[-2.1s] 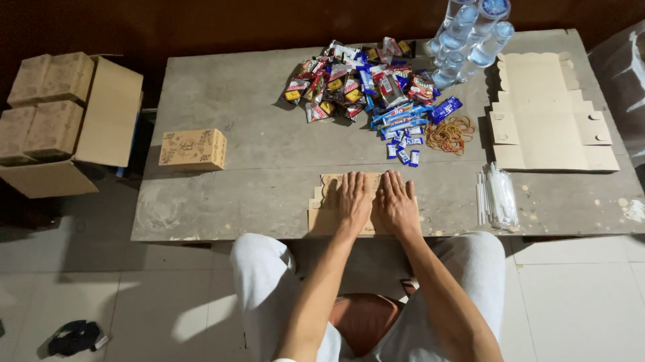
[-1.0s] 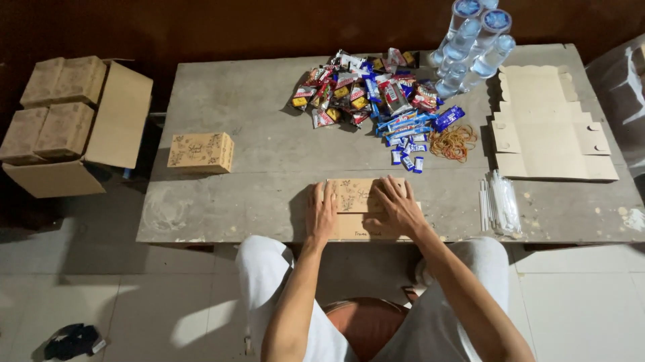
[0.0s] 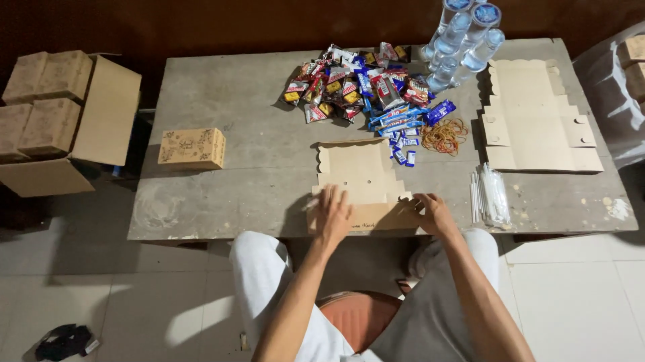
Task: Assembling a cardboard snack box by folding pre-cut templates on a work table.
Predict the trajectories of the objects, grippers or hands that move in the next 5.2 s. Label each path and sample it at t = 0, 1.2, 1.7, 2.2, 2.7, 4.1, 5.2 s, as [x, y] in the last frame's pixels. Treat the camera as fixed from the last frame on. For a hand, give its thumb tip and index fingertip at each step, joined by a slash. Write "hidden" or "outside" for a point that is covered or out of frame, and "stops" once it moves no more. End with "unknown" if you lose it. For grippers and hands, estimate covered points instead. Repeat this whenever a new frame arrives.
left hand: [351, 205]/[345, 194] [364, 227]/[367, 211] [372, 234]/[371, 229] [366, 240]/[365, 224] [371, 242]/[364, 233] [352, 195]/[344, 174] [352, 193]/[343, 173]
right hand: [410, 211]/[411, 197] [352, 148]/[357, 134] [358, 132]/[357, 128] [362, 150]/[359, 150] [358, 214]/[357, 210] [339, 193]/[345, 175] [390, 191]/[388, 169]

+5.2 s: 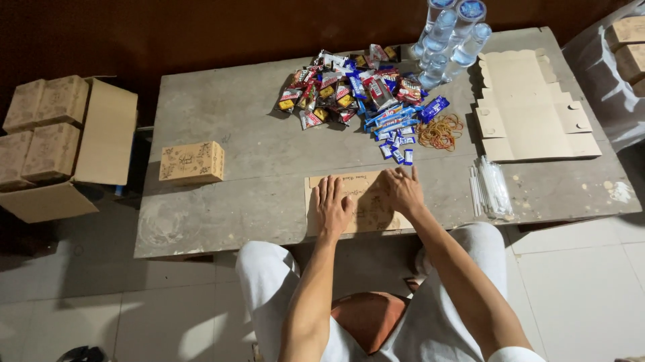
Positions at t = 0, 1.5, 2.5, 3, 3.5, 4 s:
brown cardboard snack box template: [361, 202] [358, 203] [357, 203] [357, 206] [352, 189] [348, 187]
left hand: [350, 197]/[340, 178] [357, 188]/[349, 175] [333, 228]/[310, 211] [334, 225]/[313, 218] [310, 159]/[295, 160] [386, 243]/[386, 230]
right hand: [388, 192]/[384, 170] [373, 194]/[390, 172] [381, 190]/[390, 173] [423, 185]/[413, 174] [424, 184]/[410, 173] [427, 182]/[410, 174]

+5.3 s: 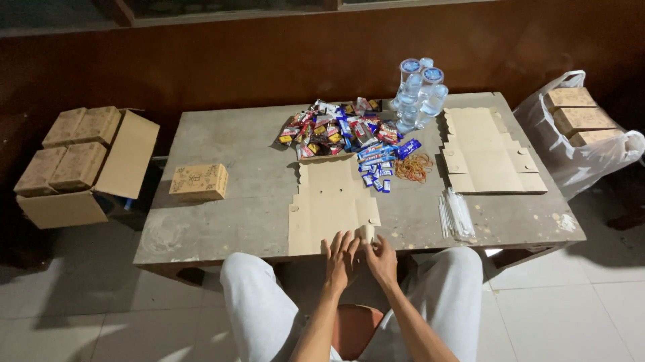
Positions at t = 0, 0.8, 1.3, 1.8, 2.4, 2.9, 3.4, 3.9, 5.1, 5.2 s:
left hand: [359, 261]/[358, 239] [353, 256]/[351, 233] [345, 259]/[353, 228] [350, 252]/[356, 234] [351, 248]/[354, 233] [350, 248]/[355, 232] [353, 247]/[356, 236] [354, 248]/[356, 235] [325, 242]/[330, 239] [317, 248]/[301, 237]
right hand: [362, 240]/[376, 234] [358, 245]/[354, 245] [358, 247]/[356, 248] [357, 245]/[354, 241] [353, 239]/[354, 227] [355, 241]/[355, 233] [355, 252]/[357, 244] [360, 257]/[357, 254] [332, 245]/[329, 236] [328, 249]/[333, 233]

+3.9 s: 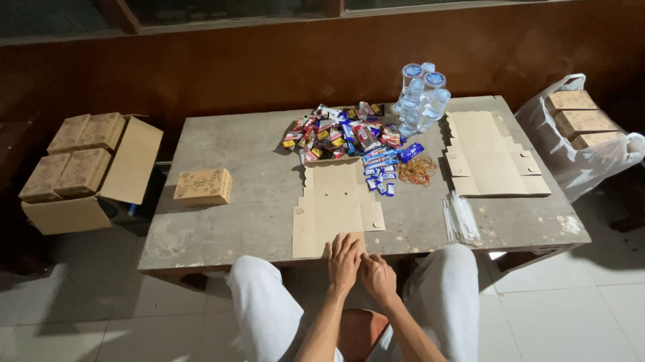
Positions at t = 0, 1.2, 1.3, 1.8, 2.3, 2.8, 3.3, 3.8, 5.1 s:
left hand: [358, 253]/[359, 239] [329, 247]/[333, 243] [321, 253]/[304, 242] [318, 258]/[298, 251] [325, 258]/[316, 240] [332, 265]/[329, 253] [330, 259]/[323, 249] [330, 251]/[323, 236] [328, 273]/[322, 257]
right hand: [364, 261]/[361, 259] [335, 250]/[333, 240] [332, 253]/[336, 238] [331, 256]/[332, 238] [333, 254]/[333, 238] [335, 247]/[337, 236] [334, 254]/[333, 238] stops

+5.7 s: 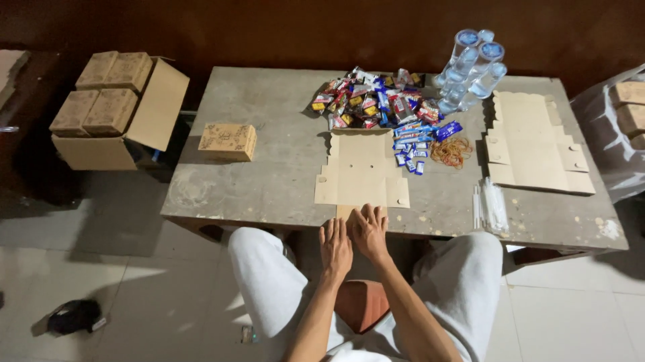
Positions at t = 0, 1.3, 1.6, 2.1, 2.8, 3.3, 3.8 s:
left hand: [347, 238]/[343, 220] [343, 225]/[321, 193] [346, 224]/[329, 193] [347, 214]/[352, 191] [343, 217]/[345, 203] [349, 205]/[346, 188] [353, 199]/[346, 176]
right hand: [353, 227]/[354, 210] [358, 221]/[360, 209] [359, 219]/[358, 203] [364, 223]/[365, 191] [362, 219]/[359, 204] stops

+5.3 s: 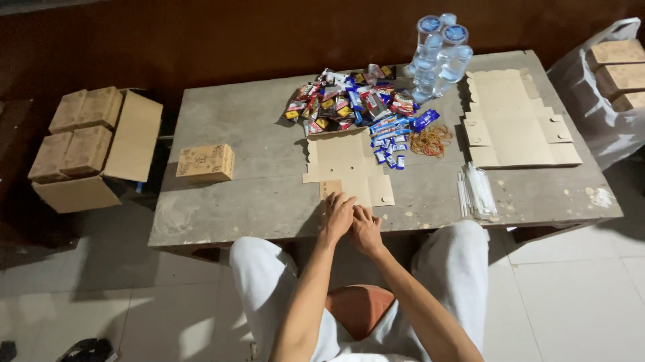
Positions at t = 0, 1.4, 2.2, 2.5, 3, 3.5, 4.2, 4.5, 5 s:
left hand: [353, 209]/[356, 200] [367, 216]/[373, 188] [369, 207]/[364, 198] [367, 206]/[363, 169] [363, 209]/[358, 187] [365, 207]/[361, 189] [366, 209]/[364, 191] stops
right hand: [352, 229]/[347, 220] [386, 197]/[394, 193] [378, 196]/[373, 191] [373, 201]/[370, 194] [369, 208]/[368, 206] [371, 220]/[371, 204] [369, 194]/[373, 186] [371, 191]/[373, 181] [375, 193]/[373, 180]

